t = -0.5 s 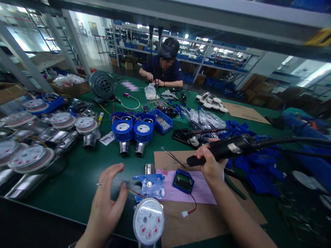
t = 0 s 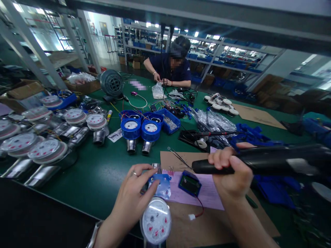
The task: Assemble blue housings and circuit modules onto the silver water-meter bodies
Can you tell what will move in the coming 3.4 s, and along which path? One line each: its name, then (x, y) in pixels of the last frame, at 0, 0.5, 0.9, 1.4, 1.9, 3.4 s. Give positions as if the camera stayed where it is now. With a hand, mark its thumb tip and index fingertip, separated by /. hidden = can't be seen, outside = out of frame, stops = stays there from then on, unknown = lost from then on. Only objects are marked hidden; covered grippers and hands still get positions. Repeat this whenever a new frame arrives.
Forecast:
black electric screwdriver: (261, 161) (242, 186) (231, 167) (212, 156) (201, 152) (229, 163)
left hand: (155, 180)/(158, 170) (163, 184)/(166, 182) (158, 191)/(160, 172) (159, 190)/(161, 177) (159, 190)/(162, 176) (167, 178)/(167, 168)
right hand: (228, 157)/(238, 147) (270, 184)/(273, 164) (205, 168)/(214, 152) (171, 167)/(176, 152) (162, 165)/(169, 153) (226, 159)/(233, 145)

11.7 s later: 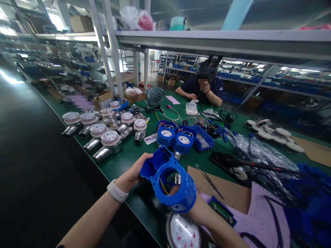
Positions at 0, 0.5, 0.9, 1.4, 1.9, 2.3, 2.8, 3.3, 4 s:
blue plastic meter housing: (168, 179) (171, 182) (187, 199) (192, 206) (186, 207) (186, 210) (185, 210) (184, 209) (183, 207)
right hand: (165, 199)/(165, 188) (175, 190)/(167, 193) (196, 187)/(192, 166) (200, 184)/(196, 175) (195, 187)/(190, 180) (197, 196)/(188, 184) (196, 187)/(188, 188) (190, 198)/(187, 187) (193, 184)/(185, 191)

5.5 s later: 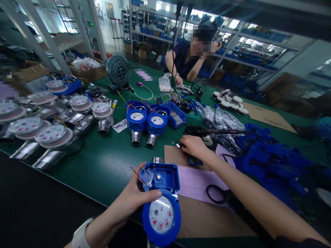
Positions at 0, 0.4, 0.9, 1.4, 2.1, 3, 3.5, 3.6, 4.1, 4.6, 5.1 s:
metal tweezers: hidden (181, 148) (169, 160) (170, 162) (169, 163) (168, 167) (168, 163) (168, 163) (173, 157) (179, 159) (192, 181)
left hand: (160, 190)/(149, 165) (160, 190)/(152, 167) (161, 191)/(151, 167) (162, 190)/(151, 167) (163, 190)/(151, 167) (163, 190)/(151, 167) (163, 191)/(152, 166) (163, 191)/(152, 165) (163, 190)/(151, 166) (161, 191)/(147, 164) (158, 186)/(149, 175)
right hand: (183, 146)/(182, 147) (183, 146)/(181, 142) (167, 167)/(165, 166) (167, 169)/(165, 167) (165, 168)/(164, 168) (164, 175)/(159, 173) (164, 170)/(161, 168) (163, 169)/(161, 166) (167, 165)/(165, 163) (176, 164)/(175, 161) (186, 171)/(185, 163)

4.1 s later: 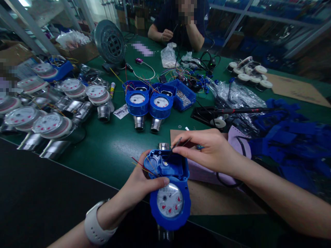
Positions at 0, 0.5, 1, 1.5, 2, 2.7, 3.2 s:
silver water-meter body with white dial: (170, 198) (170, 197) (169, 196) (169, 195) (156, 116) (149, 114) (151, 147)
blue plastic meter housing: (169, 180) (169, 180) (168, 179) (168, 177) (154, 162) (148, 158) (155, 185)
metal tweezers: (181, 144) (189, 146) (202, 166) (209, 177) (209, 177) (209, 177) hidden
left hand: (170, 178)/(157, 152) (169, 179)/(152, 150) (165, 174)/(156, 161) (168, 177)/(156, 162) (149, 189)/(132, 135) (125, 160)/(128, 149) (138, 207)/(138, 181)
right hand: (174, 152)/(172, 150) (185, 151)/(184, 148) (195, 156)/(193, 148) (178, 173)/(171, 167) (170, 185)/(165, 148) (163, 145)/(158, 128) (166, 173)/(163, 156)

